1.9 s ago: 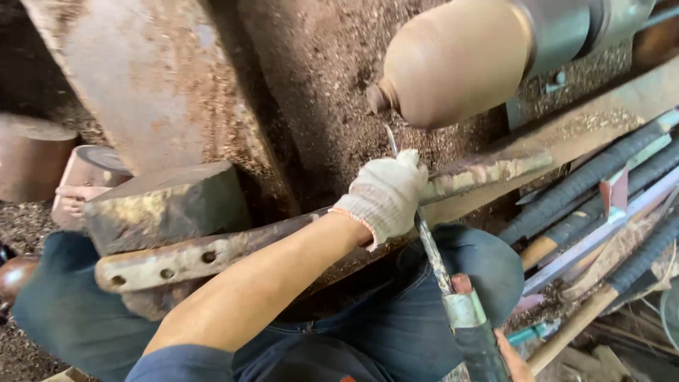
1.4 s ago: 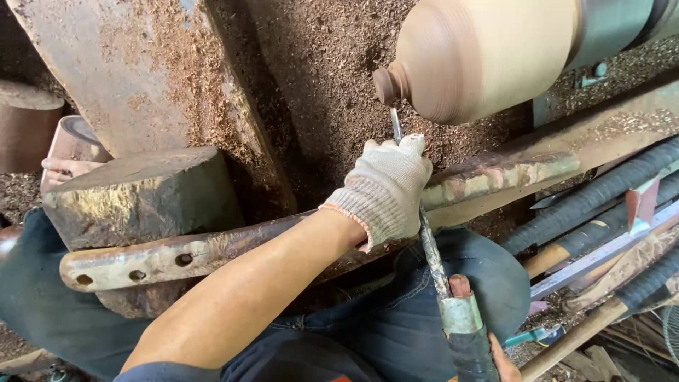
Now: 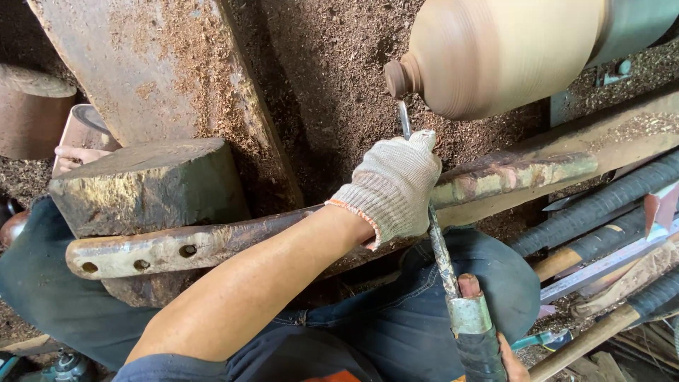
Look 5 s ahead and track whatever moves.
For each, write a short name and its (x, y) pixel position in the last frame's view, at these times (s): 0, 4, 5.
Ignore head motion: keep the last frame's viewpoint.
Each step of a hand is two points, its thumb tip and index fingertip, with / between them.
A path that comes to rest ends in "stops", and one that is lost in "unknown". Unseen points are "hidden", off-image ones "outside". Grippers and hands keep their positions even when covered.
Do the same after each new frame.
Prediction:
long turning chisel with black-wrapped handle: (456, 297) (443, 277) (432, 280)
left hand: (418, 217)/(416, 185) (422, 201)/(430, 166) (411, 198)/(417, 167)

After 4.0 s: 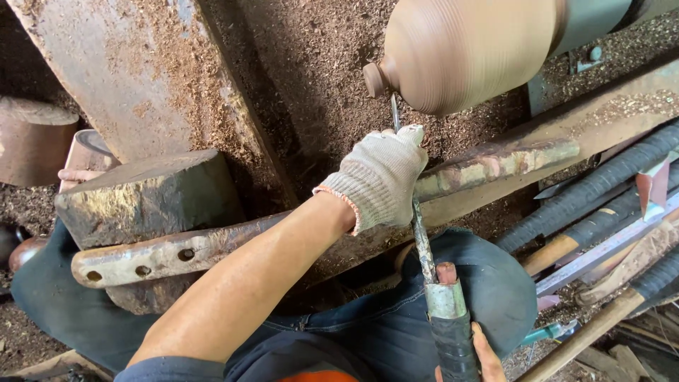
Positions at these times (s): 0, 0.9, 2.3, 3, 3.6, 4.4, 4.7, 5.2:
right hand: (479, 328)/(448, 327) (471, 341)/(445, 334) (475, 368)/(454, 357) (478, 341)/(460, 334) (482, 331)/(462, 324) (478, 340)/(461, 330) (479, 343)/(460, 332) (480, 334)/(459, 325)

